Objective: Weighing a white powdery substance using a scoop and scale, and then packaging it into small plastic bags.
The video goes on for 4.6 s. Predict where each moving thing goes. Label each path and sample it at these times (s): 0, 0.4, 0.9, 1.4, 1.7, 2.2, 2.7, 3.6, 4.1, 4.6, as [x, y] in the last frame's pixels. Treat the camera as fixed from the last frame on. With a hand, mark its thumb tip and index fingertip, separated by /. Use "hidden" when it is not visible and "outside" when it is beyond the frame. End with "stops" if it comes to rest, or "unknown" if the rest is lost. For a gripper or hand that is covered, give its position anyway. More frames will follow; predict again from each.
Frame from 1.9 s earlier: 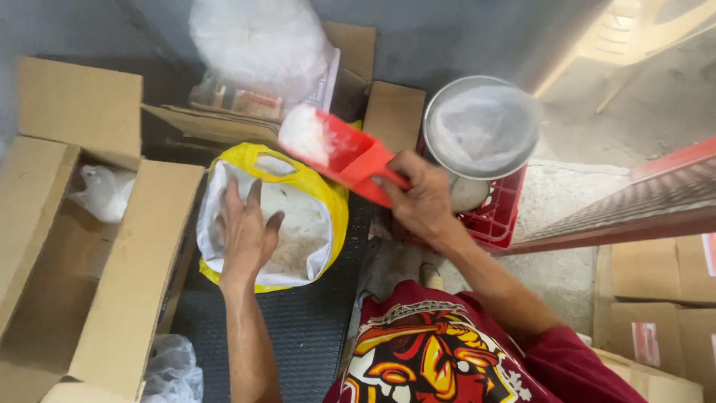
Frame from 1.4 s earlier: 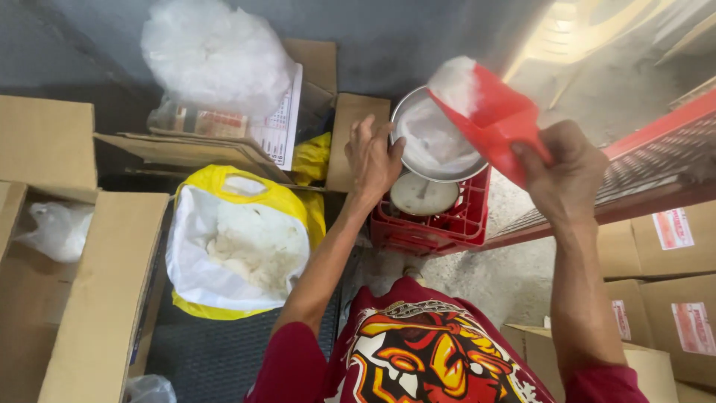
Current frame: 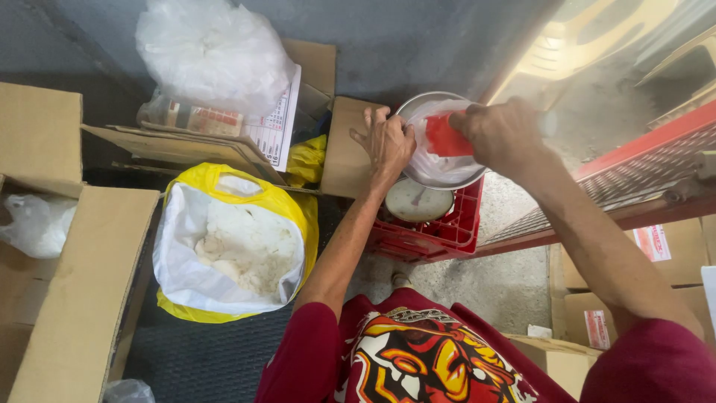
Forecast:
red plastic scoop: [450, 134] [477, 133] [412, 161] [233, 251] [247, 246] [238, 269] [245, 288] [232, 272] [228, 264] [238, 241]
small clear plastic bag: [439, 146] [441, 144] [450, 129] stops
yellow sack with white lining: [235, 243] [235, 243] [235, 243] [213, 251] [220, 246] [230, 236] [228, 242] [223, 245] [218, 250] [230, 257]
left hand: [413, 130]/[404, 128] [415, 131]/[403, 118] [291, 168]/[291, 153] [204, 289]/[155, 286] [227, 312]/[165, 328] [237, 316]/[209, 309] [237, 304]/[208, 301] [206, 311]/[158, 307] [192, 324]/[151, 310] [200, 296]/[145, 289]
right hand: [462, 125]/[455, 125] [495, 123]/[500, 130] [440, 162]/[448, 161] [247, 242]/[236, 238] [251, 248]/[254, 245] [259, 271]/[254, 271] [263, 279]/[252, 274] [258, 274]/[261, 258] [260, 272]/[268, 259] [270, 254]/[282, 246]

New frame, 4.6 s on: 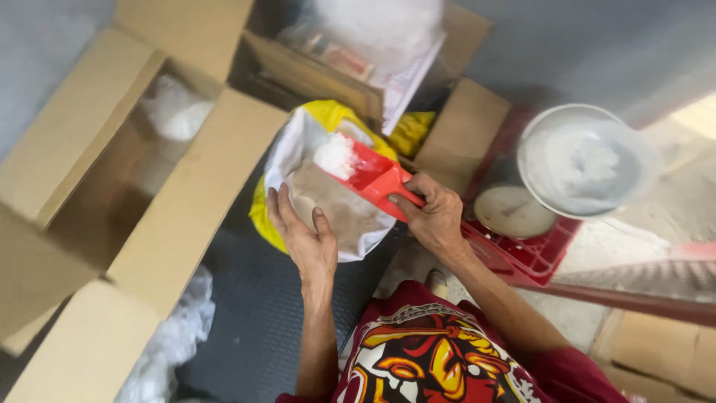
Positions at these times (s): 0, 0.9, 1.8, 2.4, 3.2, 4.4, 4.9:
red plastic scoop: [369, 175] [662, 184] [625, 164] [638, 162] [649, 168] [340, 157] [351, 188]
small clear plastic bag: [587, 162] [604, 160] [593, 163] [588, 163] [575, 159] stops
left hand: [318, 211]/[282, 185] [563, 152]/[542, 125] [562, 133]/[556, 127] [559, 135]/[555, 130] [523, 124]/[520, 102] [302, 219]/[268, 193] [321, 237]/[279, 219]
right hand: [392, 198]/[408, 194] [672, 203]/[696, 203] [638, 174]/[635, 170] [657, 171]/[649, 170] [675, 200]/[693, 204] [352, 181]/[348, 176] [364, 202]/[357, 199]

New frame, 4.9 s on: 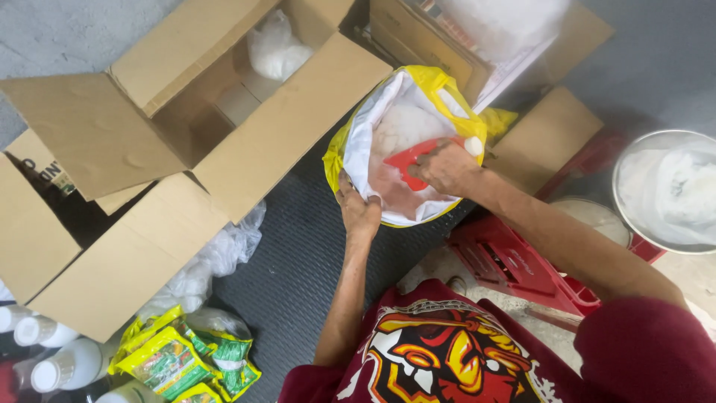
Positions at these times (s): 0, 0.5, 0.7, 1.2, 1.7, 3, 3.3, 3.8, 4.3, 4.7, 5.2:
red plastic scoop: [416, 160] [393, 193] [390, 190] [405, 175] [399, 185] [420, 183] [422, 198] [397, 203] [405, 185] [419, 172] [436, 166]
left hand: [372, 198]/[337, 171] [371, 205]/[352, 177] [370, 208]/[355, 183] [368, 183]/[330, 165] [356, 178]/[344, 156] [390, 224]/[368, 201] [391, 222]/[369, 200] [396, 225]/[375, 201] [378, 197]/[339, 182] [365, 190]/[341, 164] [369, 189]/[371, 162]
right hand: [425, 177]/[418, 173] [411, 198]/[403, 183] [402, 196]/[401, 182] [422, 183]/[428, 167] [414, 189]/[414, 172] [436, 185]/[420, 185] [434, 184]/[426, 183] [403, 205]/[401, 188] [423, 195]/[425, 176] [437, 190]/[450, 181] [454, 189]/[471, 184]

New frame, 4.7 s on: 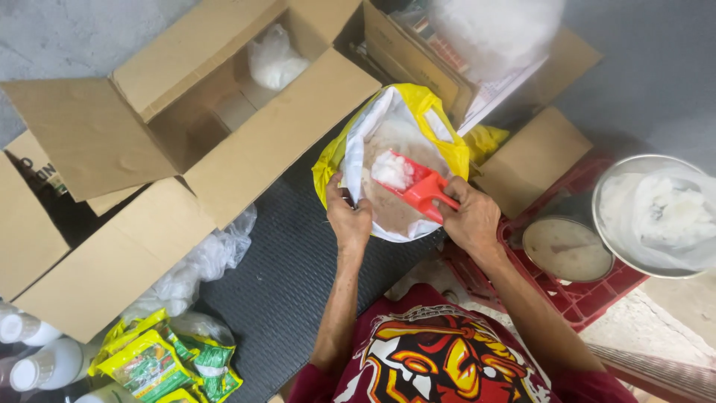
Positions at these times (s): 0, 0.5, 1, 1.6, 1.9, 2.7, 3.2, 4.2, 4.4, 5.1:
red plastic scoop: [417, 186] [434, 180] [466, 176] [524, 194] [654, 227] [715, 233] outside outside [708, 232] [709, 215]
small clear plastic bag: [663, 216] [663, 216] [663, 216] [663, 216] [663, 216] [637, 222] [640, 221] [650, 220] [653, 227] [651, 213]
yellow sack with white lining: [392, 161] [398, 161] [417, 174] stops
left hand: [364, 201]/[342, 174] [367, 200]/[371, 173] [378, 195]/[387, 181] [448, 194]/[456, 167] [538, 210]/[553, 187] [641, 195]/[638, 163] [646, 189]/[641, 161] [642, 189]/[639, 161] [643, 191]/[640, 158] [566, 164]/[572, 131]
right hand: [434, 204]/[448, 196] [450, 204]/[467, 199] [482, 205]/[503, 203] [534, 229]/[557, 237] [658, 276]/[676, 294] outside outside outside outside outside

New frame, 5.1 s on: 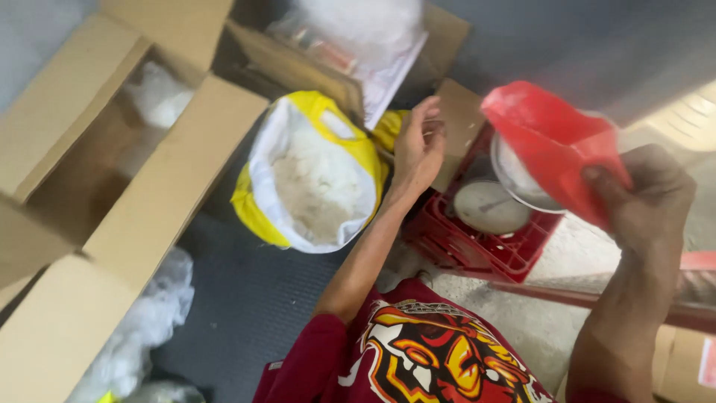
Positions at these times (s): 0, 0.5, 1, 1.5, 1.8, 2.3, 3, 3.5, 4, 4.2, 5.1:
red plastic scoop: [556, 149] [320, 178] [314, 152] [314, 169] [313, 205] [304, 226] [299, 184] [304, 154] [286, 177] [285, 182] [293, 166]
yellow sack with white lining: [310, 171] [291, 179] [290, 176] [289, 173] [290, 174] [285, 175] [287, 175] [299, 174] stops
left hand: [441, 132]/[435, 101] [271, 203]/[234, 184] [266, 223]/[234, 197] [275, 224]/[240, 201] [279, 224]/[241, 205] [278, 233]/[245, 207] [261, 197]/[220, 183] [259, 199]/[236, 176] [256, 197]/[237, 174] [255, 197]/[237, 174] [260, 191]/[229, 174]
right hand: [587, 171]/[597, 172] [344, 189]/[333, 172] [324, 181]/[326, 175] [324, 191]/[321, 186] [329, 218]/[322, 216] [324, 230]/[296, 222] [320, 193]/[314, 176] [307, 174]/[303, 170] [301, 180]/[298, 170] [302, 185]/[294, 171] [312, 183]/[322, 173]

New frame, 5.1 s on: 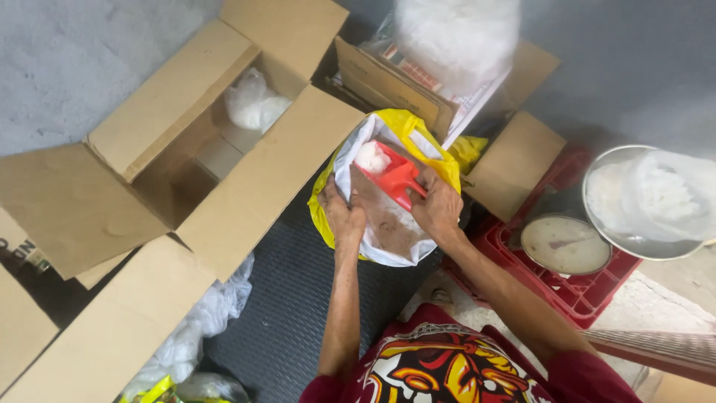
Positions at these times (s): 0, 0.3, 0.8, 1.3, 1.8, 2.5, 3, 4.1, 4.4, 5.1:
red plastic scoop: [393, 174] [416, 177] [483, 184] outside outside outside outside outside outside outside
small clear plastic bag: [654, 196] [654, 196] [654, 196] [654, 196] [666, 209] [669, 210] [670, 211] [700, 224] [685, 219] [697, 217]
left hand: [356, 193]/[330, 174] [361, 190]/[333, 166] [381, 212]/[389, 179] [585, 193]/[585, 175] [650, 189]/[636, 176] [656, 180]/[658, 168] [650, 184]/[644, 168] [670, 202]/[683, 206] [653, 198]/[659, 199] [672, 192]/[695, 198]
right hand: [409, 193]/[420, 184] [432, 199]/[447, 193] [500, 212]/[521, 211] outside outside outside outside outside outside outside

